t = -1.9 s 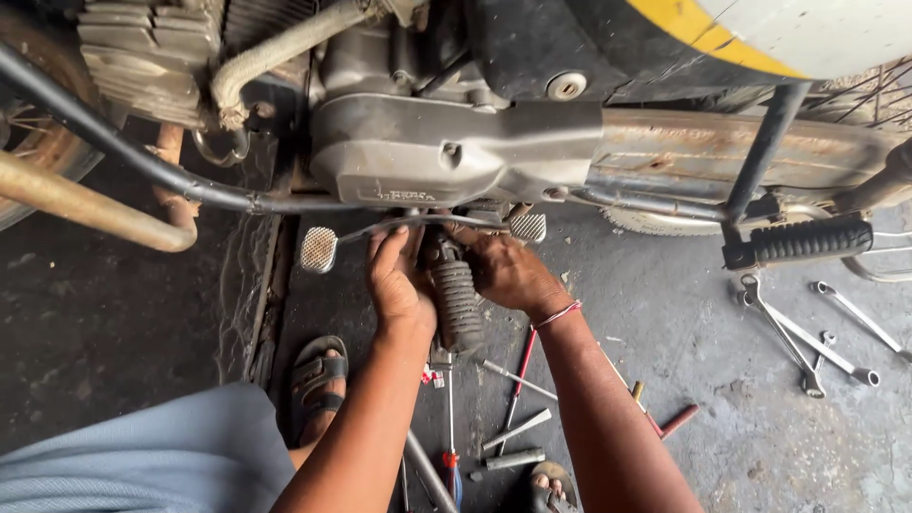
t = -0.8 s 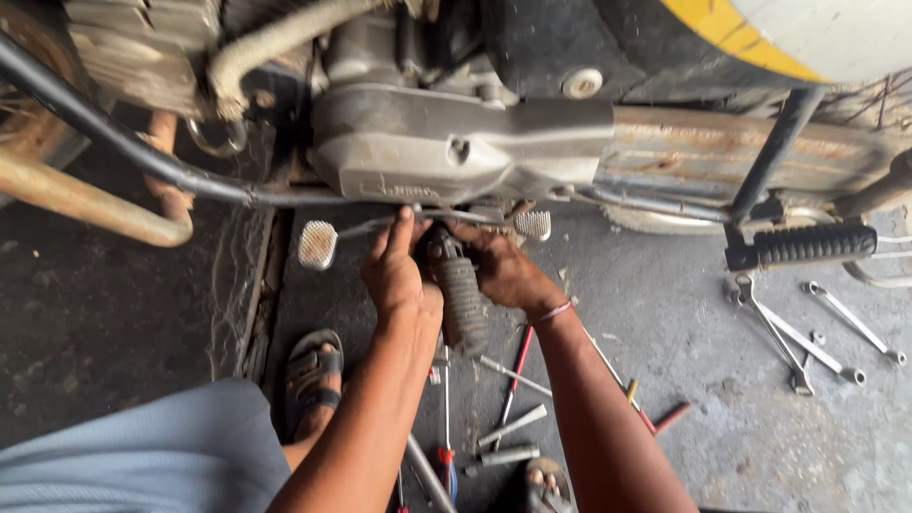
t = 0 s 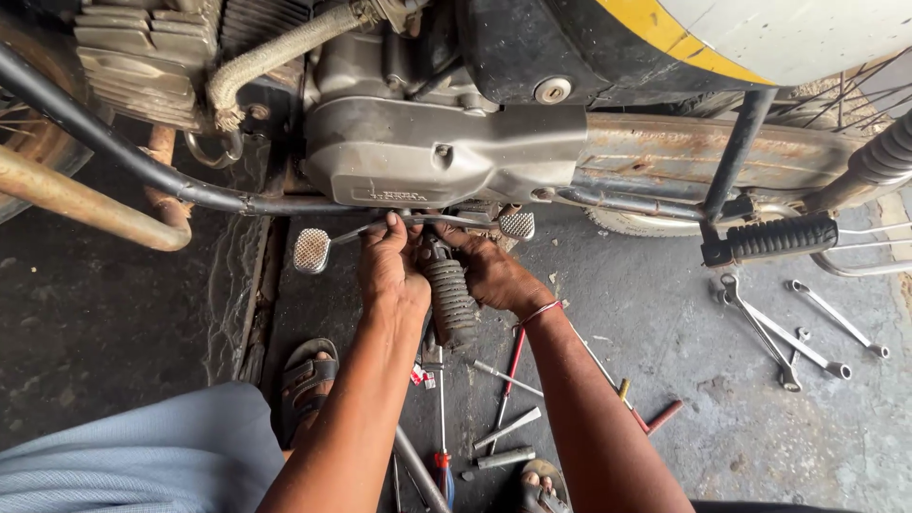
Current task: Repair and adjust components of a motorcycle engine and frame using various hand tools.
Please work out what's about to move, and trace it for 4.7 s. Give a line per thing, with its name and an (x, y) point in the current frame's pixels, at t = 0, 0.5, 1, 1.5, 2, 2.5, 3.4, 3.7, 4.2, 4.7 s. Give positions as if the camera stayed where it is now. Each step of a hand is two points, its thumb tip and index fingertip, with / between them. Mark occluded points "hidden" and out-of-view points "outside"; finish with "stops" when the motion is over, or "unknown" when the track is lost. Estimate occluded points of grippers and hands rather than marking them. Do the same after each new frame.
metal heel-toe gear shift lever: (410, 218) (407, 216) (409, 213) (410, 214) (408, 214) (415, 209) (410, 213) (405, 213) (430, 215) (421, 211)
left hand: (394, 212)/(395, 213) (398, 206)/(399, 208) (398, 207)/(401, 208) (396, 208)/(399, 205) (397, 209)/(398, 207) (407, 225)/(405, 211) (422, 209)/(425, 198) (418, 214)/(425, 206) (440, 217)/(439, 201) (433, 214)/(432, 204)
right hand: (453, 280)/(425, 227) (441, 277)/(432, 223) (450, 279)/(432, 220) (445, 273)/(430, 227) (459, 278)/(430, 221) (458, 284)/(427, 219) (460, 271)/(446, 224) (473, 269)/(475, 235) (616, 337)/(618, 320) (573, 358)/(582, 349)

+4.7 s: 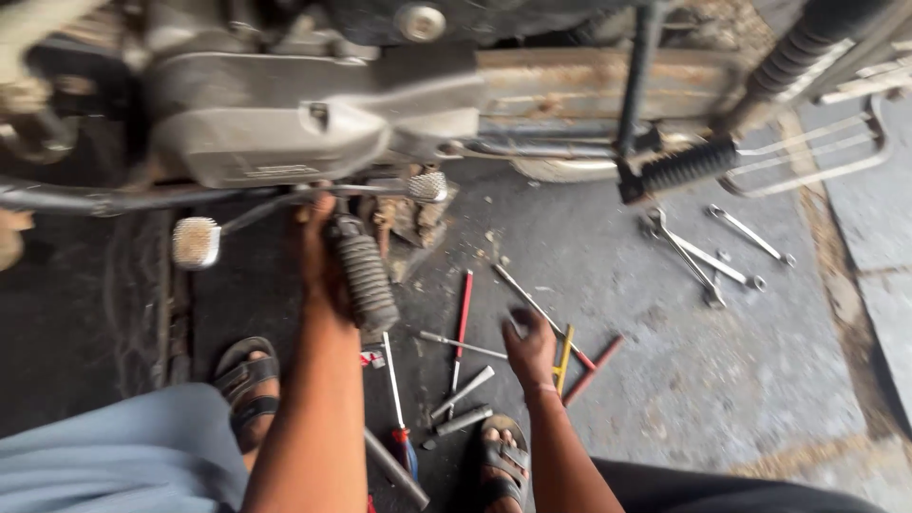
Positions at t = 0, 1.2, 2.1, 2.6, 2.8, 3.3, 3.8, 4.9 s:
yellow T-handle socket wrench: (496, 355) (496, 355) (496, 355) (496, 355) (497, 358) (482, 344) (498, 260) (423, 160)
metal heel-toe gear shift lever: (312, 191) (296, 188) (299, 188) (308, 195) (298, 194) (290, 192) (287, 191) (282, 186)
left hand: (325, 193)/(326, 182) (285, 188)/(294, 196) (281, 187)/(282, 188) (326, 195)/(318, 180) (323, 197)/(317, 184) (316, 193)/(313, 180) (309, 190)/(311, 182) (298, 186)/(308, 179)
right hand: (506, 323)/(514, 312) (326, 195)/(325, 190) (331, 196)/(332, 194) (521, 328)/(523, 323) (539, 384)/(536, 368) (526, 349)/(527, 344) (596, 274)/(586, 269) (512, 207)/(507, 182)

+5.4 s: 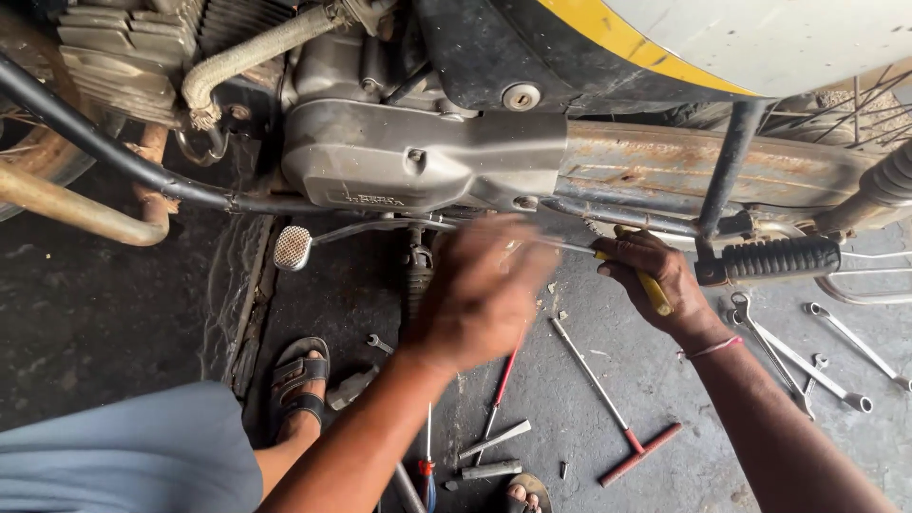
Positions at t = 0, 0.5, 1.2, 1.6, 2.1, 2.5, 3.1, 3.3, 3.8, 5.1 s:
yellow T-handle socket wrench: (570, 247) (573, 251) (551, 255) (559, 264) (552, 259) (558, 246) (587, 300) (611, 309) (628, 361) (447, 415)
left hand: (497, 267)/(509, 251) (536, 250)/(527, 249) (535, 253)/(523, 254) (535, 256)/(523, 261) (533, 258)/(521, 262) (526, 252)/(531, 242) (546, 245)/(539, 235) (478, 204)/(467, 217) (400, 239)/(383, 243) (361, 213)/(386, 219)
right hand: (603, 271)/(598, 244) (598, 280)/(591, 262) (624, 274)/(611, 261) (621, 295)/(610, 259) (606, 285)/(593, 285) (611, 276)/(611, 250) (654, 311)/(634, 316) (686, 315)/(668, 322) (684, 348)/(669, 350) (456, 236)/(454, 235)

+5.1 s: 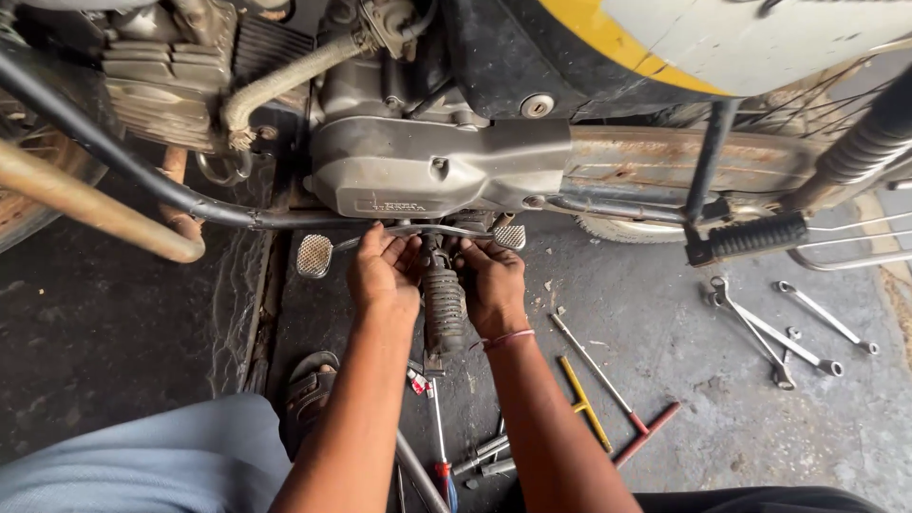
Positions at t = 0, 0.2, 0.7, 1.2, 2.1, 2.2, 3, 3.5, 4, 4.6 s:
left hand: (375, 223)/(398, 228) (380, 221)/(399, 227) (379, 232)/(399, 232) (427, 235)/(428, 232) (403, 227)/(409, 232) (403, 226)/(407, 232) (393, 224)/(406, 220) stops
right hand: (468, 242)/(465, 241) (460, 237)/(458, 234) (450, 232)/(452, 227) (440, 230)/(441, 226) (437, 232)/(438, 228) (435, 231)/(434, 229) (469, 263)/(442, 226) (455, 287)/(433, 231) (454, 278)/(442, 230) (444, 276)/(433, 234)

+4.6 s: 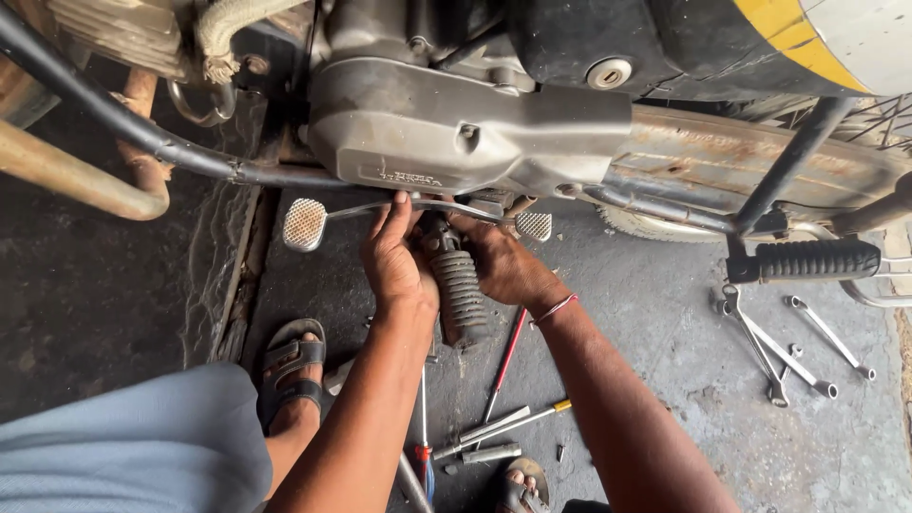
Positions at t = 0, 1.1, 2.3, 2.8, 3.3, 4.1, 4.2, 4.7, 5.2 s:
left hand: (401, 191)/(408, 190) (394, 191)/(410, 184) (433, 200)/(431, 185) (433, 204)/(430, 192) stops
right hand: (452, 263)/(444, 213) (446, 271)/(443, 213) (466, 270)/(465, 222) (463, 275)/(461, 201) (472, 281)/(453, 208) (448, 270)/(432, 226) (451, 273)/(431, 216) (458, 279)/(439, 210) (459, 278)/(449, 207)

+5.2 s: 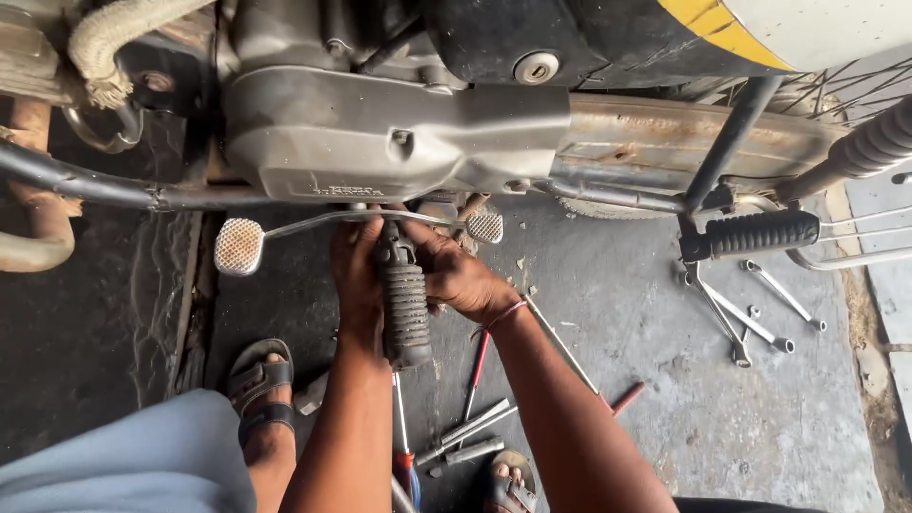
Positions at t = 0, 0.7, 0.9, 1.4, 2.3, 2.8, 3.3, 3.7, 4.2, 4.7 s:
metal heel-toe gear shift lever: (362, 214) (357, 219) (357, 220) (374, 218) (379, 199) (375, 208) (373, 209) (380, 216) stops
left hand: (374, 220)/(378, 205) (365, 220)/(372, 203) (372, 223)/(364, 201) (335, 206)/(346, 207) (337, 200)/(348, 202) (344, 197)/(352, 199) (340, 198)/(353, 202) (338, 217)/(334, 231) (363, 197)/(327, 214) (360, 189)/(322, 218)
right hand: (410, 289)/(394, 217) (410, 296)/(382, 221) (416, 298)/(383, 219) (426, 299)/(398, 208) (440, 292)/(411, 209) (413, 288)/(404, 216) (426, 297)/(405, 212) (432, 294)/(403, 207) (491, 209)/(480, 209) (510, 194)/(485, 204)

